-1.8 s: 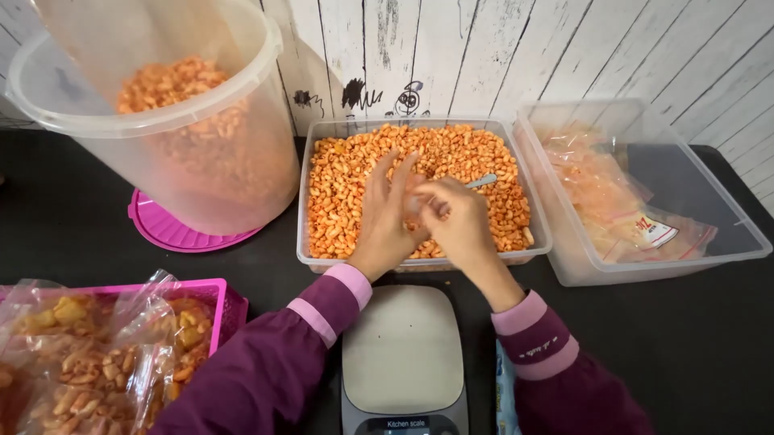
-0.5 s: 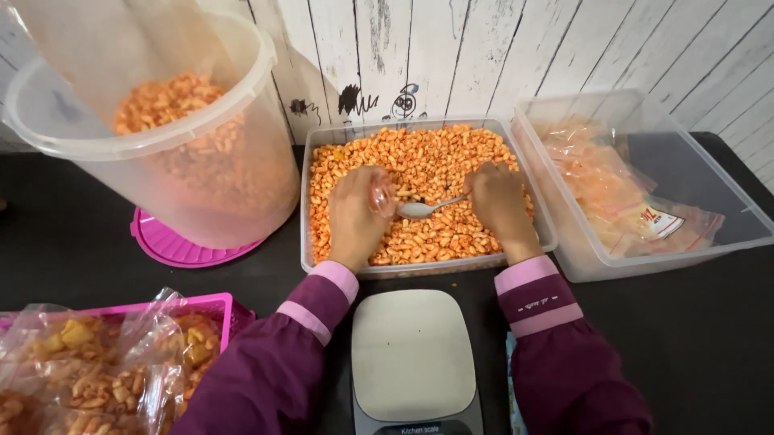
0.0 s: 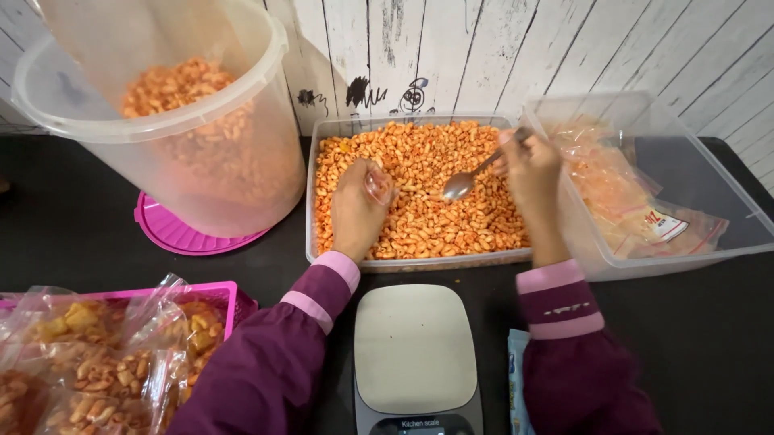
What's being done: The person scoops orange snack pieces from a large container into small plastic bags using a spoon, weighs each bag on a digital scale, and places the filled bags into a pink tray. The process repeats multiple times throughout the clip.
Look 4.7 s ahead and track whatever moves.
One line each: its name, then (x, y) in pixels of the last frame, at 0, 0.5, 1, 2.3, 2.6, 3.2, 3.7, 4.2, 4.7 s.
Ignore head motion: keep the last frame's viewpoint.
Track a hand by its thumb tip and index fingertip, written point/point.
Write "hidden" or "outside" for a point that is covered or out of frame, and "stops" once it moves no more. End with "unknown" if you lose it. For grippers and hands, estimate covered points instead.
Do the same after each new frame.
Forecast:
metal spoon: (481, 167) (463, 182) (412, 181) (435, 171) (460, 159) (467, 168) (460, 183) stops
small clear zip bag: (379, 186) (375, 186) (387, 195) (389, 192) (390, 190) (385, 192) (398, 201) (422, 256) (410, 369)
left hand: (398, 192)/(382, 176) (388, 189)/(376, 177) (410, 209)/(393, 185) (410, 207)/(392, 177) (407, 204)/(390, 173) (381, 163)/(390, 147) (399, 167)/(423, 154) (411, 247)/(410, 221) (389, 345)/(402, 328)
right hand: (505, 137)/(501, 144) (494, 153)/(496, 142) (425, 164)/(425, 137) (457, 148)/(457, 134) (503, 136)/(505, 124) (507, 147)/(512, 134) (420, 186)/(424, 154) (426, 232)/(431, 220) (422, 337)/(407, 334)

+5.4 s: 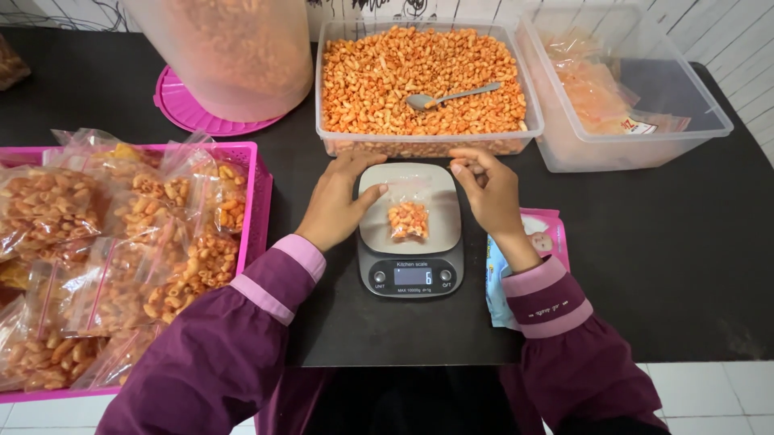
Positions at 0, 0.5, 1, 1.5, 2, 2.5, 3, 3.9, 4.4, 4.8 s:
small clear zip bag: (408, 211) (407, 212) (376, 185) (123, 269) outside outside hidden hidden hidden hidden
small clear zip bag: hidden hidden hidden hidden hidden hidden hidden hidden (580, 103) (579, 56)
left hand: (387, 186)/(385, 157) (384, 197)/(389, 163) (371, 180)/(379, 172) (95, 261)/(111, 255) outside outside (161, 204)/(123, 153) (570, 111)/(580, 96) (586, 99)/(596, 86) (561, 60)/(551, 23)
right hand: (454, 167)/(452, 154) (415, 188)/(412, 169) (395, 169)/(397, 172) (173, 237)/(153, 188) (15, 317)/(18, 299) (39, 293)/(30, 299) (247, 119)/(233, 122) (624, 127)/(629, 112) (577, 125)/(571, 120) (604, 31)/(610, 21)

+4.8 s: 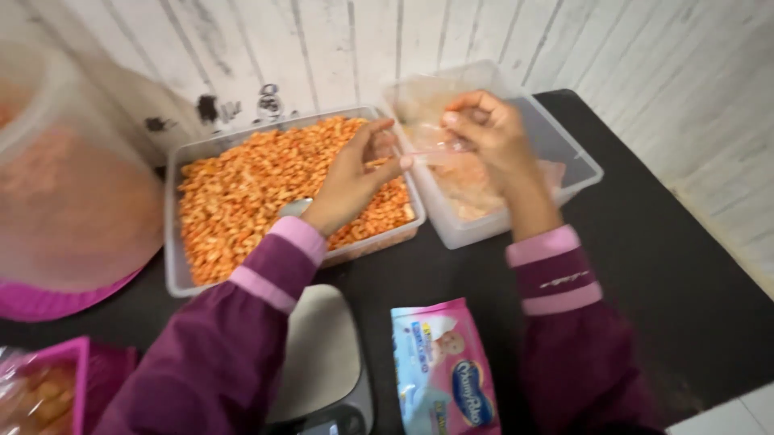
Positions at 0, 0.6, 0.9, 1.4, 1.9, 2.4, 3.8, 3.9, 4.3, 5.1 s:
metal spoon: (298, 208) (298, 208) (298, 208) (298, 208) (298, 208) (298, 208) (298, 208) (298, 208) (298, 208) (346, 191)
small clear zip bag: (433, 143) (282, 191) (272, 193) (257, 223) (256, 214) (250, 226) (255, 223) (250, 223) stops
left hand: (409, 161)/(392, 120) (277, 229)/(271, 214) (274, 222)/(265, 205) (266, 218)/(245, 201) (270, 218)/(271, 215) (251, 218)/(249, 229) (272, 232)/(260, 217) (268, 232)/(255, 220) (292, 256)/(241, 185) (272, 238)/(247, 217)
right hand: (447, 117)/(451, 105) (294, 192)/(296, 188) (294, 183)/(316, 154) (262, 235)/(264, 229) (266, 234)/(273, 233) (271, 237)/(263, 238) (270, 213)/(268, 201) (252, 215)/(252, 207) (257, 219)/(252, 210) (368, 182)/(362, 180)

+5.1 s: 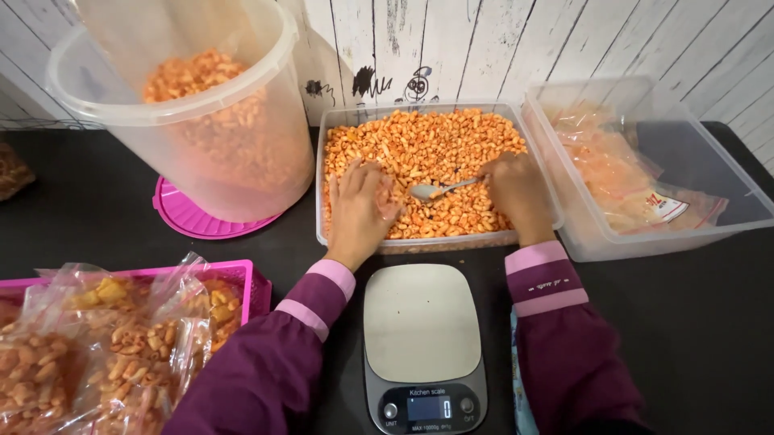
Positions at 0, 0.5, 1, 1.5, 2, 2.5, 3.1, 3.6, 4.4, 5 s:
metal spoon: (457, 185) (468, 171) (450, 176) (433, 166) (428, 155) (455, 167) (475, 145) (446, 150) (451, 186) (451, 186)
small clear zip bag: (386, 197) (370, 189) (364, 188) (380, 197) (376, 190) (377, 193) (378, 189) (383, 192) (387, 196) (414, 192)
left hand: (403, 213)/(388, 188) (392, 199)/(374, 183) (383, 192)/(365, 181) (402, 208)/(376, 185) (408, 199)/(382, 182) (381, 167)/(383, 160) (408, 196)/(389, 176) (419, 202)/(391, 173) (402, 170)/(391, 144) (407, 164)/(406, 153)
right hand: (489, 180)/(483, 176) (480, 162)/(487, 141) (479, 152)/(479, 143) (459, 141)/(462, 125) (453, 143)/(449, 117) (475, 144)/(471, 130) (517, 122)/(522, 106) (476, 128)/(479, 102) (446, 153)/(460, 125) (413, 165)/(413, 156)

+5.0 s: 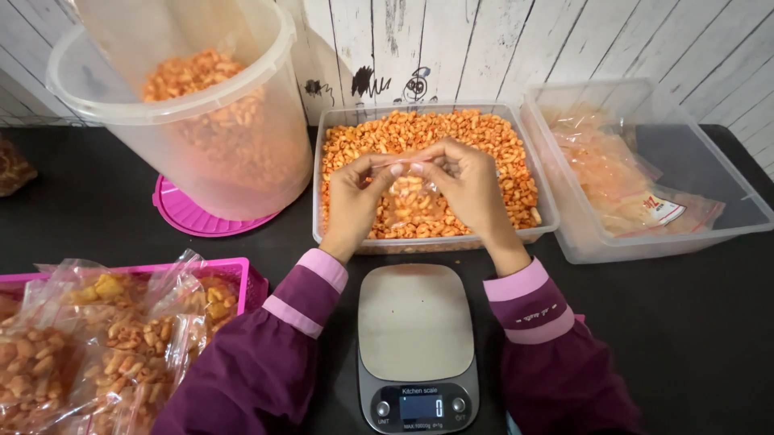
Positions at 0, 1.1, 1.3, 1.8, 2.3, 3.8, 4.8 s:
small clear zip bag: (411, 191) (420, 333) (420, 333) (420, 333) (409, 324) (169, 352) hidden
left hand: (406, 163)/(405, 152) (382, 297)/(389, 271) (374, 290)/(373, 267) (394, 305)/(390, 270) (416, 318)/(423, 302) outside/(74, 431) (493, 169)/(499, 157)
right hand: (411, 164)/(411, 155) (458, 274)/(454, 263) (482, 262)/(476, 254) (463, 273)/(459, 264) (423, 308)/(427, 297) (209, 280)/(187, 275) (643, 170)/(633, 167)

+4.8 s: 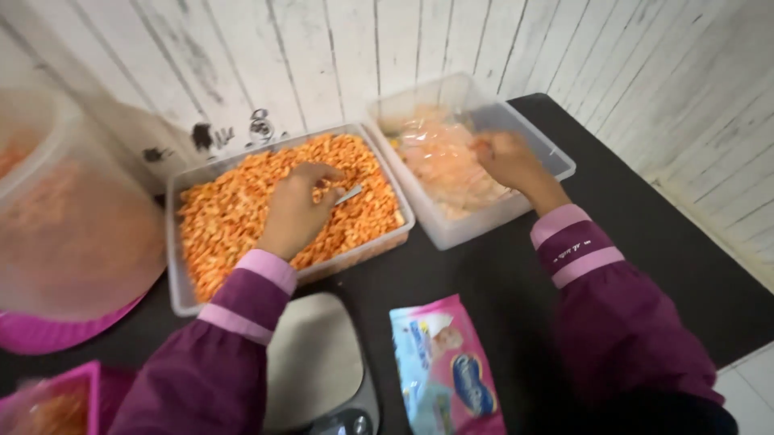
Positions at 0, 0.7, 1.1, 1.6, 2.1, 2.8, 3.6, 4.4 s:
small clear zip bag: hidden hidden (462, 151) (509, 128) (435, 154) (286, 243) (279, 231) (268, 237)
left hand: (337, 191)/(339, 178) (442, 168)/(447, 158) (465, 146)/(460, 140) (431, 154)/(431, 159) (387, 201)/(395, 173) (284, 252)/(285, 245) (284, 255)/(282, 248) (260, 249)/(261, 224)
right hand: (476, 151)/(471, 150) (478, 161)/(477, 159) (460, 161)/(468, 151) (534, 115)/(540, 117) (453, 140)/(458, 136) (278, 230)/(293, 232) (275, 239)/(274, 237) (283, 236)/(279, 234)

